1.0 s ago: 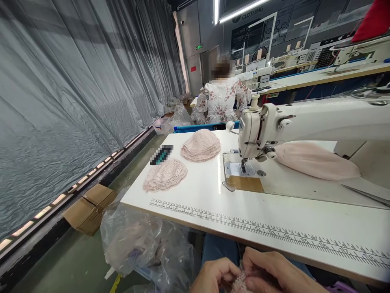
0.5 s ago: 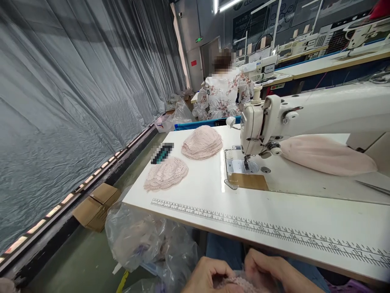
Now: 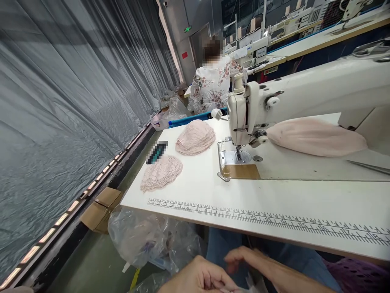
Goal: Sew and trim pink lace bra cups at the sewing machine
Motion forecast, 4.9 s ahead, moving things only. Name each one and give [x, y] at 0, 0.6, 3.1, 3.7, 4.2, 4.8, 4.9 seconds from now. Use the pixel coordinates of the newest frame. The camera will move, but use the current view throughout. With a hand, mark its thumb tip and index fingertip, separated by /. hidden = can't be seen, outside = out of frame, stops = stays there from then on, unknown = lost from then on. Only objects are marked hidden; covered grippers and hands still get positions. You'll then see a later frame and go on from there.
pink lace bra cup with sheer mesh: [245, 288] outside outside [244, 287] outside outside outside
left hand: outside outside outside outside/[214, 292] outside outside outside
right hand: outside/[232, 282] outside outside outside outside outside outside

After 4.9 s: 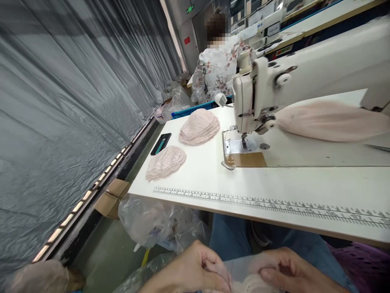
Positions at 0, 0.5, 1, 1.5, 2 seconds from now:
left hand: outside/[230, 289] outside/[237, 288] outside outside/[228, 287] outside
right hand: [263, 277]/[254, 290] outside outside outside outside

